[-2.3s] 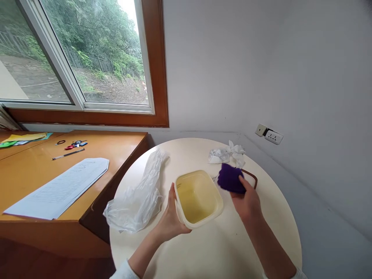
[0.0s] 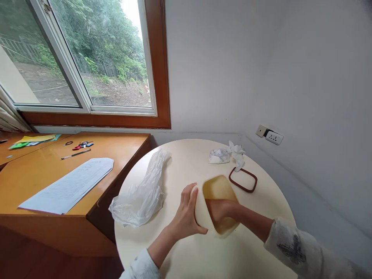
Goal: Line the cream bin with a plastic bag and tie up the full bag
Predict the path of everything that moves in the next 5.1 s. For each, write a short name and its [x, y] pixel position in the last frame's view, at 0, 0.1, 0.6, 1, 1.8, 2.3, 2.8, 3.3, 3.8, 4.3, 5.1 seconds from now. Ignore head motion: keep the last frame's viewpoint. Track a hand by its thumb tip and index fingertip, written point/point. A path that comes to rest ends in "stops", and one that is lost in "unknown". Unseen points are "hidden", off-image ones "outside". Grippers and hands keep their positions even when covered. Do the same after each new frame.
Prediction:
cream plastic bin: [215, 205] [210, 200] [213, 205] [211, 201] [205, 182] [204, 185] [204, 185] [205, 185] [206, 180] [201, 180] [203, 183]
purple cloth: hidden [210, 218] [208, 204] [209, 198] [200, 198] [203, 200] [206, 198] [209, 196] [200, 190] [199, 187] [197, 182]
left hand: [204, 227]/[197, 188] [202, 223]/[195, 185] [203, 220]/[202, 194] [201, 215]/[202, 190] [199, 198]/[190, 177] [198, 193]/[190, 174] [198, 194]/[193, 176] [199, 193]/[192, 173] [198, 192]/[187, 173] [194, 189]/[183, 173] [199, 193]/[190, 175]

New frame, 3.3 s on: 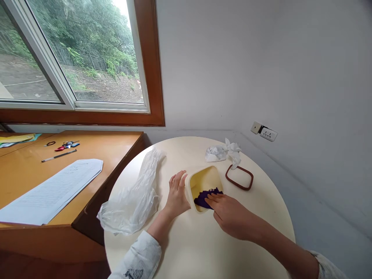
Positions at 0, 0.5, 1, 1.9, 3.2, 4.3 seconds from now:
cream plastic bin: [202, 187] [203, 180] [198, 182] [200, 185] [196, 176] [205, 182]
purple cloth: [206, 198] [196, 191] [195, 188] [194, 182] [188, 189] [199, 182]
left hand: [196, 195]/[188, 175] [195, 194]/[183, 175] [191, 191]/[179, 176] [196, 195]/[186, 177] [196, 190]/[178, 174] [202, 197]/[194, 180]
right hand: [214, 210]/[204, 202] [204, 198]/[195, 191] [185, 199]/[184, 197] [189, 196]/[188, 196] [189, 192]/[185, 191] [197, 193]/[197, 189]

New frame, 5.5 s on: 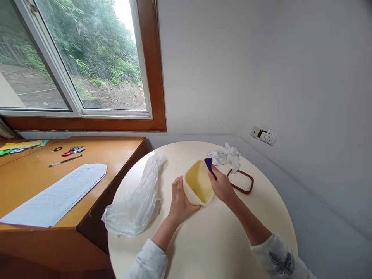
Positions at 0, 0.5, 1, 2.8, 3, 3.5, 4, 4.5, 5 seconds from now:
cream plastic bin: [198, 184] [194, 186] [191, 179] [192, 177] [194, 173] [196, 167] stops
purple cloth: [210, 167] [181, 173] [197, 201] [240, 201] [239, 205] [240, 220] [230, 247] [228, 252] [219, 191]
brown bin rim ring: [240, 181] [240, 181] [240, 181] [237, 181] [233, 181] [230, 190] [212, 209] [206, 211] [207, 213]
left hand: [198, 202]/[183, 177] [194, 201]/[179, 175] [194, 200]/[175, 172] [196, 193]/[181, 176] [196, 188]/[182, 174] [197, 187]/[183, 176] [202, 193]/[201, 189] [198, 201]/[200, 187] [199, 205]/[203, 191]
right hand: [210, 171]/[206, 163] [184, 178]/[174, 170] [201, 193]/[195, 202] [237, 191]/[236, 190] [235, 193]/[234, 193] [235, 206]/[232, 205] [221, 231]/[216, 226] [221, 229]/[214, 224] [220, 192]/[221, 183]

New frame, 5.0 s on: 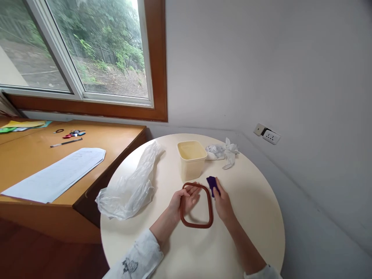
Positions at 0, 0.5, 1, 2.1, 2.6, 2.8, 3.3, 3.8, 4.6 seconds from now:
purple cloth: [212, 185] [182, 187] [184, 195] [203, 219] [208, 186] [204, 193] [205, 214] [221, 230] [242, 207]
brown bin rim ring: [196, 205] [193, 207] [191, 205] [191, 208] [193, 211] [192, 211] [190, 200] [194, 198] [218, 184]
left hand: [190, 197]/[195, 184] [178, 178]/[193, 186] [184, 184]/[186, 183] [188, 187]/[191, 184] [189, 189]/[194, 188] [188, 189]/[193, 188] [180, 184]/[183, 181] [181, 180]/[183, 178] [192, 185]/[195, 186]
right hand: [213, 186]/[215, 177] [185, 192]/[182, 179] [188, 196]/[180, 192] [210, 218]/[205, 225] [215, 185]/[208, 182] [210, 190]/[203, 190] [214, 216]/[206, 217] [210, 206]/[212, 220] [229, 189]/[236, 198]

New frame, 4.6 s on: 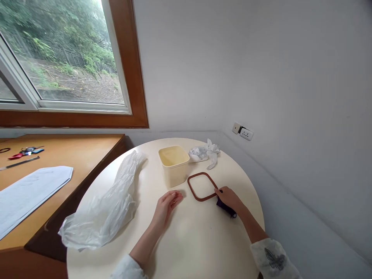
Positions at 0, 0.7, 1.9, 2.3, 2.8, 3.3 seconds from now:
purple cloth: [226, 206] [227, 194] stops
white plastic bag: [105, 208] [105, 208] [109, 214] [114, 249] [145, 219] [170, 195]
left hand: [177, 192]/[180, 194] [178, 194]/[179, 195] [122, 207]/[132, 187] [133, 215]/[143, 201] [136, 233]/[136, 184] [149, 216]/[154, 221]
right hand: [214, 190]/[221, 198] [235, 180]/[238, 171] [216, 197]/[211, 187] [163, 216]/[155, 200] unknown

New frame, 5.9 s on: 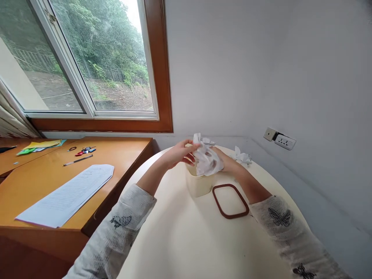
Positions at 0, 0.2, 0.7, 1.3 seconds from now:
white plastic bag: [206, 157] [199, 157] [201, 162] [199, 186]
left hand: [199, 143]/[197, 148] [198, 153]/[194, 149] [178, 156]/[170, 156] [165, 185]/[164, 184]
right hand: [202, 165]/[201, 160] [206, 159]/[199, 152] [229, 152]/[226, 151] [233, 175]/[231, 173]

